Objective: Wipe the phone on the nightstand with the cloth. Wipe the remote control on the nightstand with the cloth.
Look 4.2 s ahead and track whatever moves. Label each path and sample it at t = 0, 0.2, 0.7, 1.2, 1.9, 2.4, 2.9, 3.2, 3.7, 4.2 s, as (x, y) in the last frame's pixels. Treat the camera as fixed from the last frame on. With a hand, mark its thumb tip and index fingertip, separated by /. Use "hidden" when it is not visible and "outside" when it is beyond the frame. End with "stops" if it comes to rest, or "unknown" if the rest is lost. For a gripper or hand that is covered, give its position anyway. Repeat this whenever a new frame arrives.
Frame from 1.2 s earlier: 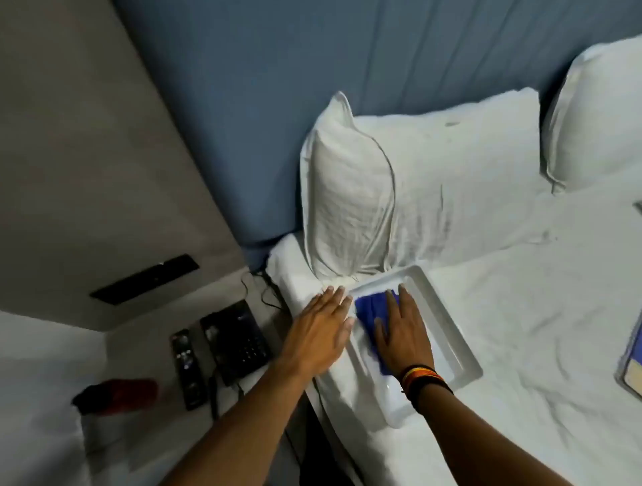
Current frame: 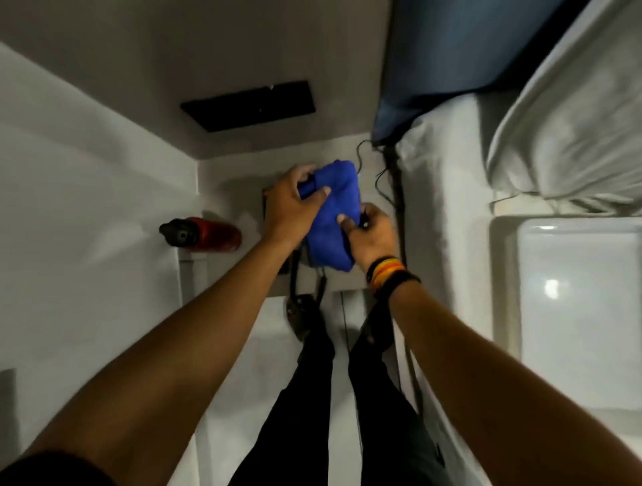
blue cloth: (334, 213) (309, 220) (301, 216) (338, 252) (337, 295) (267, 208) (274, 236) (263, 222) (267, 222) (266, 232)
left hand: (322, 193)/(314, 174) (285, 208)/(279, 196) (312, 268)/(305, 259) (310, 276)/(296, 229) (313, 270)/(292, 228) (280, 279)/(261, 248) (287, 280)/(259, 248) (286, 277)/(260, 247) (286, 278)/(265, 249) (281, 264)/(266, 241)
right hand: (340, 218)/(345, 219) (317, 221)/(326, 217) (298, 229)/(300, 201) (355, 279)/(341, 243) (348, 298)/(341, 266) (281, 219)/(265, 189) (277, 222)/(270, 208) (276, 236)/(261, 208) (278, 233)/(268, 205) (281, 241)/(261, 216)

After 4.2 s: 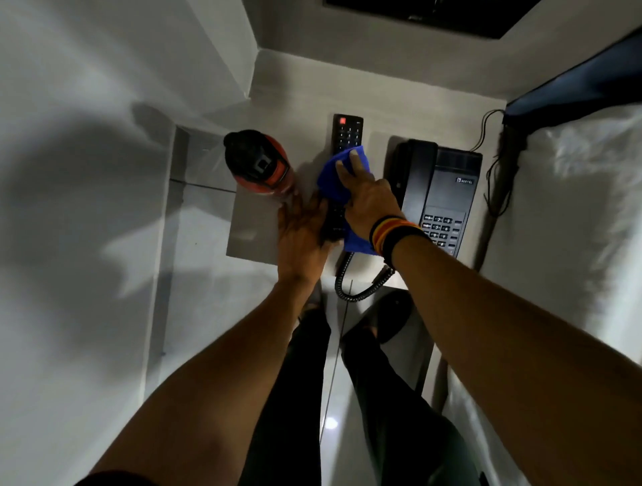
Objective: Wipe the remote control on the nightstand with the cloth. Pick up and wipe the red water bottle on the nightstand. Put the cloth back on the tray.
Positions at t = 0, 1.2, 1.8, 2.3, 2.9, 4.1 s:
blue cloth: (342, 185) (379, 217) (300, 226) (278, 221) (383, 250) outside
red water bottle with black cap: (261, 164) (275, 149) (261, 125) (247, 127) (266, 174) (439, 307)
left hand: (336, 232)/(325, 195) (301, 136)/(281, 112) (257, 18)/(241, 58) (242, 24)/(231, 57) (294, 182)/(267, 150) outside
right hand: (359, 205)/(341, 160) (382, 206)/(374, 203) (344, 269)/(290, 222) (314, 257)/(269, 235) (416, 242)/(414, 213) outside

